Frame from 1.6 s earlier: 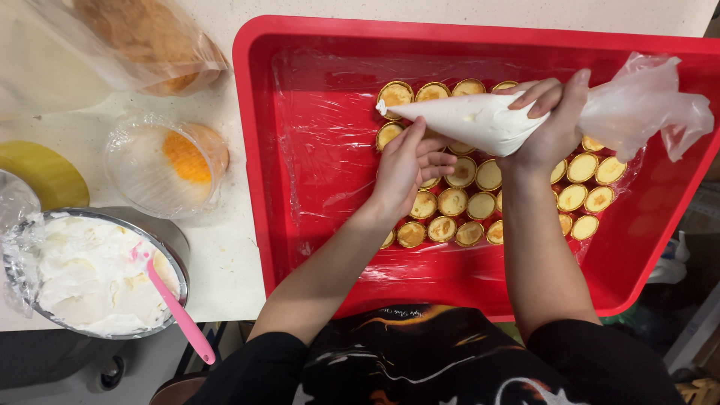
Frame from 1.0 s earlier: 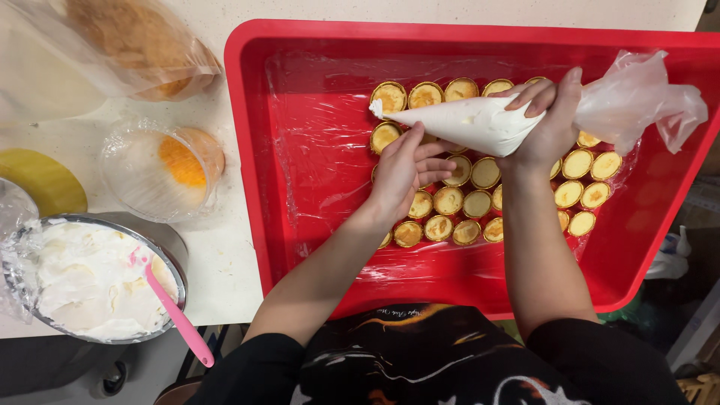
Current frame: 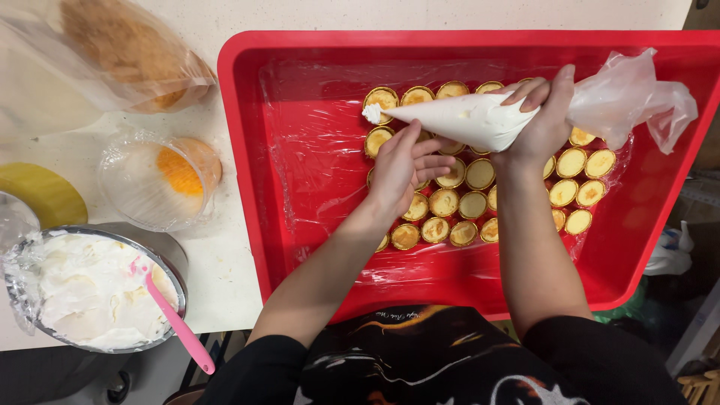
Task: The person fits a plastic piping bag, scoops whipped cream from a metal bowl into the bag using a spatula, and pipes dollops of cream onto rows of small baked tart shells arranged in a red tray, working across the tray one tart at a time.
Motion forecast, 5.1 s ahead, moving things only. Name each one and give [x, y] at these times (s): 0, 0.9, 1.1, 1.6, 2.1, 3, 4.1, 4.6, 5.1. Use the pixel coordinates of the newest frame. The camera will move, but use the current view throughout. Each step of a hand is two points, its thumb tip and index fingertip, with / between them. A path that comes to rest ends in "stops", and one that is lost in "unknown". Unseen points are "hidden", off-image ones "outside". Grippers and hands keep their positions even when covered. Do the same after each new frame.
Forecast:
plastic piping bag of white cream: [518, 114] [520, 119] [520, 116] [523, 119] [526, 122] [529, 123] [539, 132] [541, 134] [543, 136]
left hand: [413, 122]/[434, 125] [416, 126]/[439, 131] [415, 120]/[438, 125] [418, 125]/[442, 131] [421, 125]/[443, 131] [427, 122]/[448, 129] [433, 127]/[450, 133] [437, 130]/[454, 136] [440, 133]/[457, 140]
right hand: [576, 72]/[538, 111] [574, 78]/[538, 114] [579, 78]/[541, 113] [578, 77]/[542, 114] [580, 83]/[544, 118] [592, 94]/[553, 125] [601, 102]/[559, 132] stops

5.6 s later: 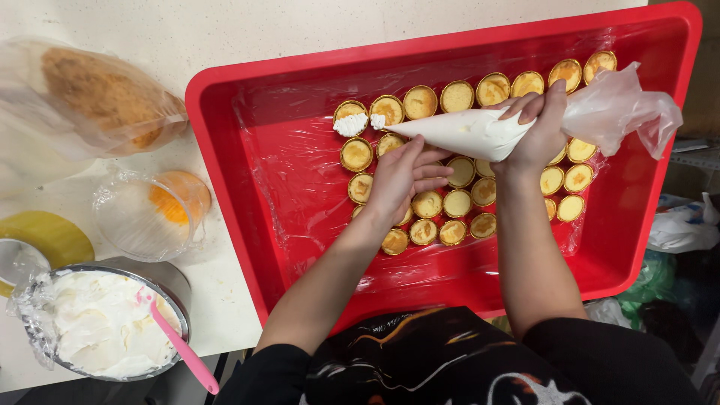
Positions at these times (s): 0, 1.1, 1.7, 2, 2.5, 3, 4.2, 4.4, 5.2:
plastic piping bag of white cream: [514, 126] [517, 122] [522, 120] [523, 123] [525, 125] [528, 125] [537, 127] [550, 126] [542, 119]
left hand: [417, 137]/[436, 141] [420, 133]/[436, 136] [424, 132]/[439, 133] [428, 137]/[442, 138] [430, 139]/[445, 139] [434, 137]/[449, 137] [440, 138]/[454, 137] [446, 136]/[455, 132] [446, 148]/[447, 129]
right hand: [565, 86]/[533, 123] [570, 82]/[537, 117] [575, 80]/[541, 115] [575, 81]/[542, 116] [577, 83]/[544, 118] [583, 85]/[548, 120] [596, 91]/[559, 121] [610, 90]/[570, 123] [598, 79]/[561, 114]

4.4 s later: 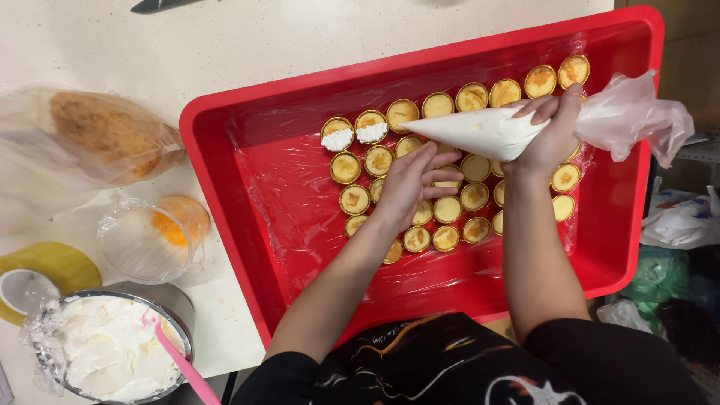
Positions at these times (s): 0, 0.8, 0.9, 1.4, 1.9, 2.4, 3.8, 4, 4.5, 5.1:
plastic piping bag of white cream: [528, 128] [520, 122] [518, 121] [518, 122] [519, 117] [522, 117] [527, 114] [527, 117] [529, 112] [532, 113]
left hand: [429, 145]/[439, 141] [430, 156]/[431, 138] [430, 156]/[431, 137] [430, 158]/[431, 138] [431, 155]/[430, 135] [434, 156]/[429, 136] [439, 157]/[432, 137] stops
right hand: [580, 90]/[546, 124] [568, 80]/[537, 116] [567, 79]/[538, 115] [566, 81]/[536, 116] [569, 75]/[539, 111] [568, 73]/[542, 107] [576, 74]/[546, 106] [575, 74]/[546, 108] [578, 70]/[549, 102] [583, 69]/[553, 102]

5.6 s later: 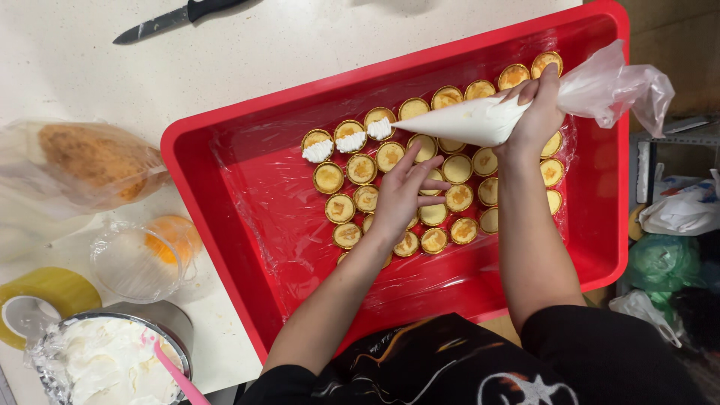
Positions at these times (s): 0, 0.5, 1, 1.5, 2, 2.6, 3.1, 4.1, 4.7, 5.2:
plastic piping bag of white cream: [513, 115] [514, 115] [516, 116] [526, 117] [521, 224] [559, 252] [581, 137] [537, 93] stops
left hand: [424, 162]/[417, 141] [423, 163]/[416, 141] [425, 164]/[418, 143] [424, 176]/[418, 154] [469, 256]/[454, 207] [477, 219]/[495, 210] [482, 177]/[483, 163] [467, 157]/[433, 126] stops
right hand: [556, 69]/[530, 104] [559, 69]/[533, 103] [561, 72]/[535, 105] [579, 76]/[548, 107] [579, 198]/[558, 218] [635, 243]/[567, 224] [650, 91]/[593, 125] [575, 42]/[535, 84] stops

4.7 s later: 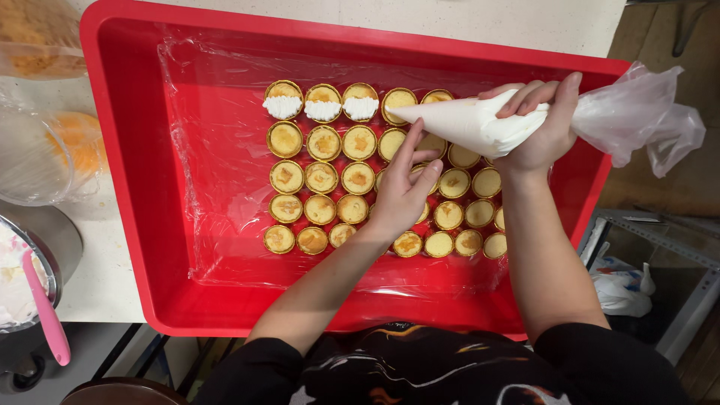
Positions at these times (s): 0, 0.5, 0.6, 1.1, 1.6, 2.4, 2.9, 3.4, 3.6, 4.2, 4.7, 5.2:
left hand: [438, 164]/[417, 120] [440, 166]/[419, 119] [441, 166]/[420, 120] [444, 169]/[425, 122] [445, 173]/[429, 128] [446, 169]/[433, 126] [445, 174]/[434, 130] [444, 172]/[436, 130] [447, 166]/[437, 123] [451, 169]/[443, 126] stops
right hand: [581, 80]/[532, 114] [582, 79]/[534, 111] [583, 80]/[536, 112] [584, 79]/[537, 110] [582, 80]/[537, 111] [584, 80]/[541, 109] [582, 80]/[541, 111] [583, 79]/[542, 110] [589, 78]/[545, 106] [591, 81]/[548, 110] stops

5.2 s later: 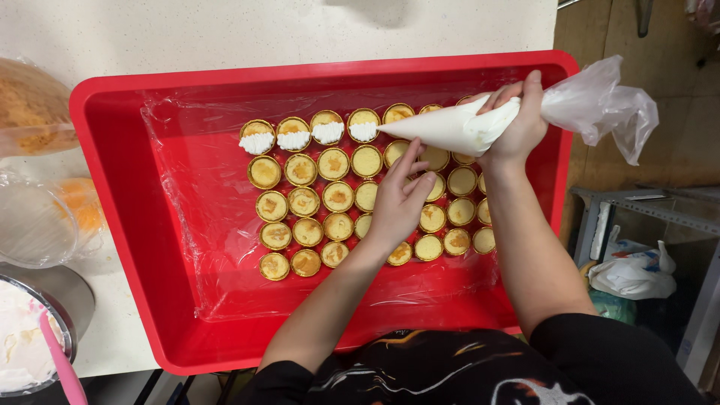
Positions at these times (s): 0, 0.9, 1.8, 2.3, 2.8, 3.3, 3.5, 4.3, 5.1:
plastic piping bag of white cream: [503, 123] [524, 123] [435, 284] [412, 283] [533, 242] [537, 247] [546, 252] [529, 220] [522, 216]
large red plastic tray: [333, 204] [333, 204] [333, 204] [333, 204] [333, 204] [343, 248] [345, 260] [346, 272] [346, 272]
left hand: [431, 177]/[417, 139] [430, 184]/[421, 147] [431, 309]/[414, 277] [392, 302]/[384, 260] [418, 282]/[402, 263] [407, 333]/[384, 335] [409, 354]/[390, 344] [454, 243]/[428, 200] [440, 242]/[423, 202]
right hand: [541, 77]/[508, 107] [568, 84]/[531, 108] [469, 246]/[434, 228] [474, 253]/[427, 242] [600, 229]/[553, 236] [591, 231]/[554, 239] [602, 237]/[560, 243] [572, 208]/[516, 213] [560, 203]/[510, 208]

